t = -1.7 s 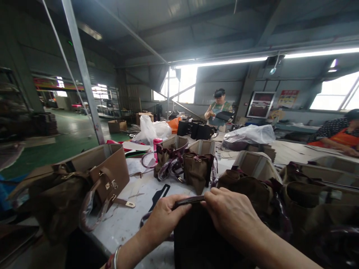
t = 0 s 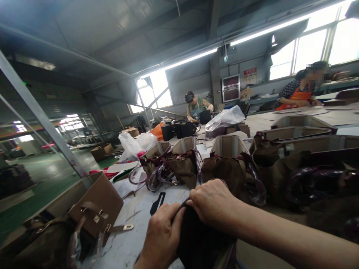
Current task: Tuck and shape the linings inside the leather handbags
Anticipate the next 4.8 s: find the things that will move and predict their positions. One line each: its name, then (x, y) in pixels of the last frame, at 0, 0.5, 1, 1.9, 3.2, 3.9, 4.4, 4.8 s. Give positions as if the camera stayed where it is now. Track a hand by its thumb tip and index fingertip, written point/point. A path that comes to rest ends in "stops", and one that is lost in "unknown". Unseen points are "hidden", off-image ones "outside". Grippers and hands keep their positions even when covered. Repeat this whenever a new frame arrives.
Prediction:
burgundy leather handbag with olive lining: (203, 241) (209, 236) (210, 233) (215, 231) (215, 244) (199, 236) (198, 231) (199, 229)
left hand: (183, 209)/(186, 215) (183, 205)/(188, 206) (185, 204)/(190, 205) (194, 206)/(197, 219) (188, 198)/(188, 209) (178, 204)/(178, 216) (178, 204)/(175, 216) (177, 202)/(175, 214)
right hand: (191, 201)/(199, 205) (200, 199)/(203, 201) (204, 190)/(210, 194) (208, 190)/(212, 194) (219, 208)/(216, 189) (199, 195)/(199, 192) (202, 194)/(200, 189) (204, 195)/(201, 190)

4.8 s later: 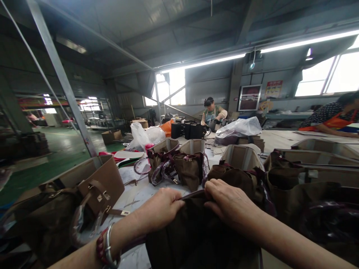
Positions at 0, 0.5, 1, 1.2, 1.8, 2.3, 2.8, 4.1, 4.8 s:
burgundy leather handbag with olive lining: (201, 236) (201, 238) (201, 239) (201, 238) (202, 235) (209, 236) (210, 236) (208, 239) (196, 267)
left hand: (182, 203)/(178, 214) (182, 204)/(177, 213) (186, 205)/(181, 218) (187, 207)/(182, 219) (190, 210)/(186, 221) (206, 201)/(203, 210) (211, 200)/(210, 210) (211, 198)/(216, 201) (185, 216)/(194, 220)
right hand: (211, 203)/(208, 197) (205, 205)/(206, 204) (207, 196)/(208, 197) (208, 195)/(208, 196) (209, 192)/(209, 194) (209, 191)/(209, 192) (218, 194)/(218, 193) (236, 228)/(226, 204) (225, 243)/(218, 228)

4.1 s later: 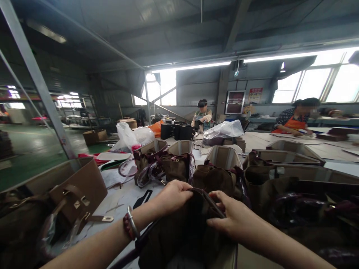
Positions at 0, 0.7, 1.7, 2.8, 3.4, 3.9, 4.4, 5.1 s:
burgundy leather handbag with olive lining: (188, 235) (175, 263) outside (192, 263) (197, 256) (201, 254) (207, 253) (214, 243)
left hand: (193, 196)/(198, 198) (167, 215)/(175, 218) (174, 192)/(185, 195) (192, 221)/(195, 229) (200, 217)/(203, 226) (205, 211)/(201, 222) (206, 210)/(204, 221) (210, 207)/(220, 215)
right hand: (213, 222)/(207, 201) (202, 237)/(197, 224) (225, 200)/(220, 199) (210, 219)/(211, 219) (215, 214)/(220, 216) (220, 222)/(226, 214) (221, 228)/(227, 231) (220, 215)/(231, 227)

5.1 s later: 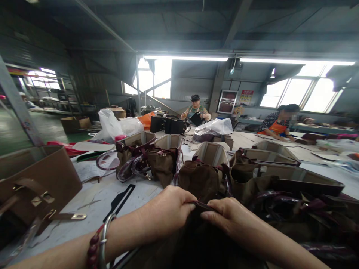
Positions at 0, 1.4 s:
burgundy leather handbag with olive lining: (194, 247) (205, 257)
left hand: (194, 207)/(203, 215) (204, 208)/(200, 218)
right hand: (203, 215)/(213, 228) (230, 228)/(234, 241)

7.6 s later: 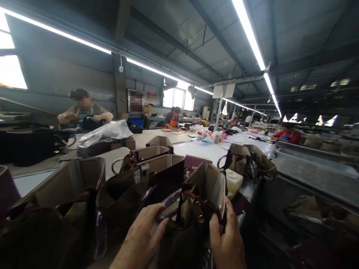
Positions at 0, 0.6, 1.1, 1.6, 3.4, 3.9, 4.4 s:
burgundy leather handbag with olive lining and gold clasp: (194, 220) (210, 208) outside hidden hidden hidden outside
left hand: (169, 214)/(169, 201) (197, 195)/(198, 197) unknown
right hand: (216, 216)/(226, 198) (215, 218)/(232, 204) unknown

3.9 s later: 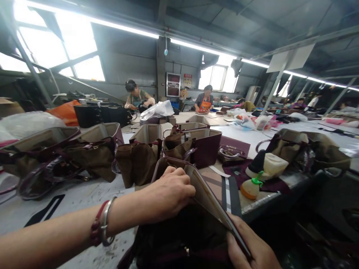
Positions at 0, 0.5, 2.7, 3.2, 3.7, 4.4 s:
burgundy leather handbag with olive lining and gold clasp: (188, 224) (186, 213) (179, 201) (183, 211) (184, 209) (182, 202)
left hand: (193, 197)/(187, 201) (195, 187)/(186, 190) (193, 170)/(188, 171) (195, 170)/(190, 171) (196, 168)/(191, 170) (191, 167)/(186, 169)

